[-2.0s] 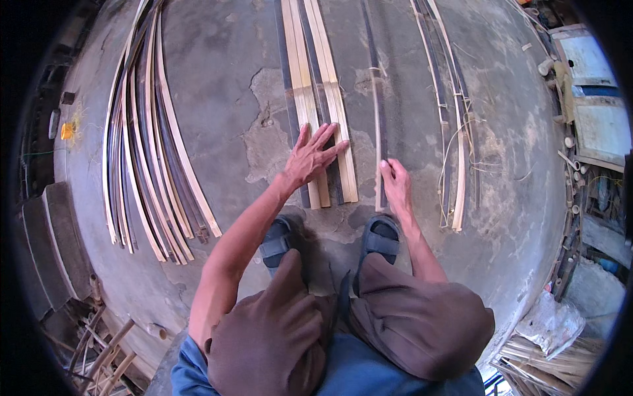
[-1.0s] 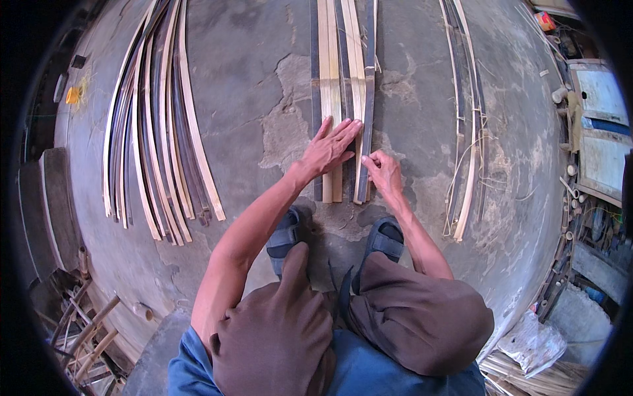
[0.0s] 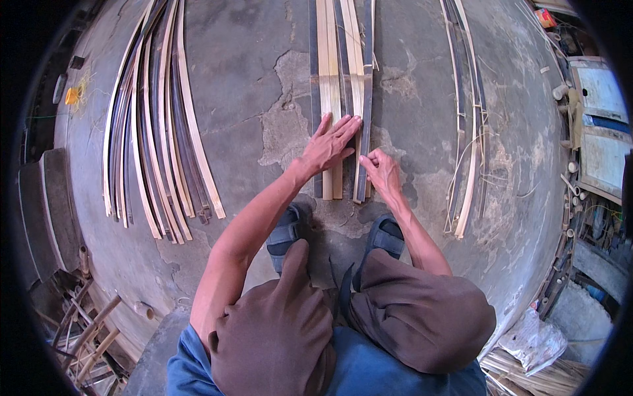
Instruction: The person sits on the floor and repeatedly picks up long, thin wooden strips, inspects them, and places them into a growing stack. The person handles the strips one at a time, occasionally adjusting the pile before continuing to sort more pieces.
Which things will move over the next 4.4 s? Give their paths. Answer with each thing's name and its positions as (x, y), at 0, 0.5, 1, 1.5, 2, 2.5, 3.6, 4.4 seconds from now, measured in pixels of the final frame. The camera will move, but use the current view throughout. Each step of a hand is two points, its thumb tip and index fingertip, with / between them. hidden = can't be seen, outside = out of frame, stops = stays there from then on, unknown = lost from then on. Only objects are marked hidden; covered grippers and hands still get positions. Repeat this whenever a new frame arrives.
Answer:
dark bamboo strip: (368, 89) (364, 91) (374, 84) (384, 63) (326, 87) (334, 90) (338, 89) (351, 41)
thin bamboo fibre tie: (370, 65) (366, 66) (375, 65) (385, 38) (324, 65) (331, 66) (335, 63) (351, 47)
left hand: (351, 151)/(360, 121) (344, 146)/(354, 114) (344, 147)/(355, 115) (377, 103)/(374, 93) (336, 119)/(336, 120) (340, 120)/(334, 118) (346, 118)/(341, 115) (356, 104)/(354, 108)
right hand: (362, 158)/(368, 162) (358, 157)/(362, 163) (373, 158)/(371, 158) (371, 163)/(370, 156) (356, 179)/(354, 177) (340, 206)/(341, 212) (347, 205)/(344, 209) (369, 172)/(363, 183)

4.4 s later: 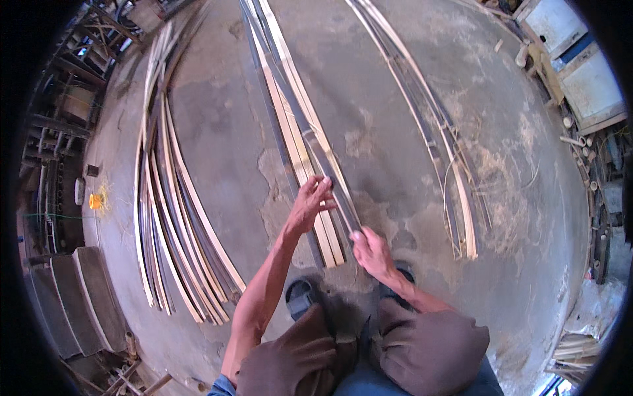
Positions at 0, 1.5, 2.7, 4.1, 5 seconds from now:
dark bamboo strip: (305, 127) (437, 128) (408, 144) (422, 148) (400, 142)
thin bamboo fibre tie: (307, 132) (433, 132) (424, 178) hidden hidden
left hand: (326, 181)/(330, 182) (459, 186)/(466, 149) (448, 210)/(445, 198) (445, 174)/(443, 182) (416, 149)/(422, 160)
right hand: (356, 234)/(357, 244) (518, 303)/(509, 280) (483, 105)/(473, 115) (512, 44)/(509, 59) (481, 340)/(470, 348)

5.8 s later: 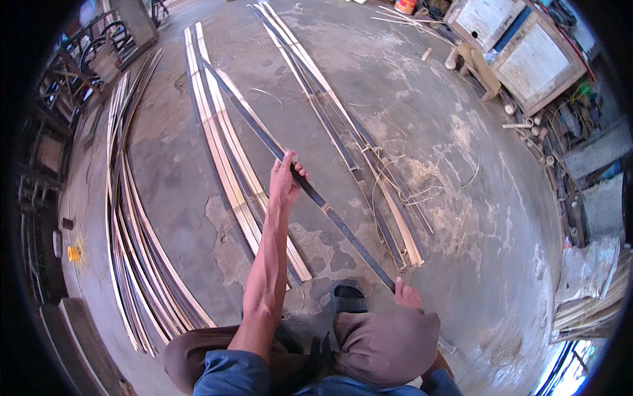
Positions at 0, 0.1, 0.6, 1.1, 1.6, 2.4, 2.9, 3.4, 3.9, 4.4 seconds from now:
dark bamboo strip: (302, 183) (309, 184) (390, 263) (351, 213) (358, 199) (358, 227) (346, 240) (372, 258) (372, 247) hidden
left hand: (290, 151)/(293, 156) (289, 146)/(294, 147) (425, 200)/(419, 195) (338, 173)/(346, 189) (360, 239)/(353, 224) (335, 166)/(343, 168) (310, 169)/(327, 171) (413, 210)/(402, 224) (443, 234)/(427, 239) (405, 192)/(396, 200)
right hand: (400, 279)/(400, 284) (393, 270)/(394, 262) (362, 246)/(369, 232) (401, 262)/(397, 266) (368, 202)/(366, 219) (393, 249)/(392, 245) (360, 253)/(359, 259) (355, 247)/(362, 247) (355, 248)/(358, 248) (359, 242)/(352, 251)

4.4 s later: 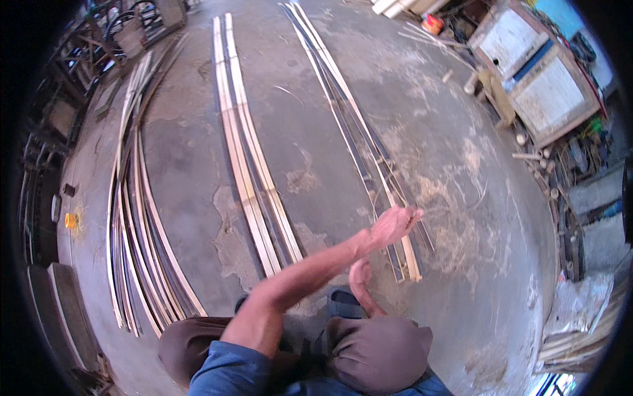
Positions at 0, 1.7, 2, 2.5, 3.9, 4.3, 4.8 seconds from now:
dark bamboo strip: hidden (314, 151) (313, 147) (320, 128) (311, 164) (320, 166) (310, 170)
left hand: (419, 208)/(409, 214) (346, 191)/(355, 195) (324, 170)/(333, 175) (321, 140)/(330, 143) (345, 241)/(342, 248) (344, 238)/(341, 246) (336, 238)/(339, 239)
right hand: (366, 251)/(357, 259) (371, 199)/(372, 188) (379, 284)/(381, 279) (383, 305)/(384, 305) (334, 212)/(337, 214) (338, 205)/(336, 212) (338, 206)/(333, 214)

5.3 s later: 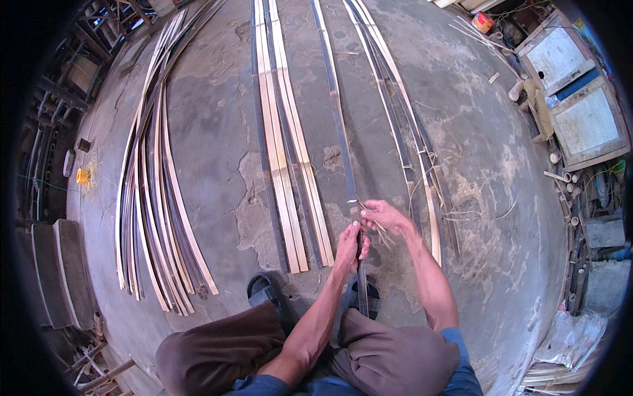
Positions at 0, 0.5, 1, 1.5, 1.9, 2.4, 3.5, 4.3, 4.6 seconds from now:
dark bamboo strip: (345, 148) (340, 146) (335, 151) (348, 157) (342, 157) (342, 158) (344, 157) (341, 161) (341, 136)
thin bamboo fibre tie: (364, 208) (359, 191) (348, 204) (364, 208) (357, 203) (359, 211) (366, 194) (411, 156) hidden
right hand: (361, 208)/(361, 217) (362, 191)/(362, 195) (356, 203)/(361, 203) (373, 213)/(376, 210) (364, 212)/(367, 225) (368, 214)/(375, 218) (382, 189)/(387, 183) (449, 150)/(441, 151) (393, 271)/(401, 255)

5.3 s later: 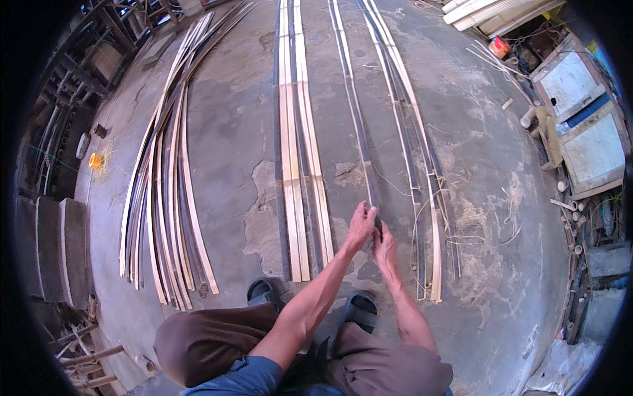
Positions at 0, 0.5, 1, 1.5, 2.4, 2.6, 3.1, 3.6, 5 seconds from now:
dark bamboo strip: (358, 124) (360, 133) (321, 138) (316, 156) (309, 136) stops
pale bamboo strip: hidden (356, 137) (352, 143) (352, 143) (352, 143) (346, 132) (324, 132) stops
pale bamboo strip: hidden hidden hidden hidden hidden hidden (362, 131) (362, 131) (331, 133)
left hand: (371, 208)/(365, 202) (338, 220)/(336, 211) (328, 227)/(323, 208) (325, 228)/(322, 209) (336, 231)/(334, 211) (336, 232)/(332, 212) (336, 231)/(332, 210) (335, 231)/(331, 211) (342, 234)/(339, 213)
right hand: (374, 229)/(376, 222) (383, 232)/(390, 222) (343, 243)/(349, 228) (336, 244)/(341, 228) (381, 237)/(389, 226) (374, 237)/(383, 222) (348, 238)/(354, 224) (343, 243)/(348, 227) (351, 241)/(356, 228)

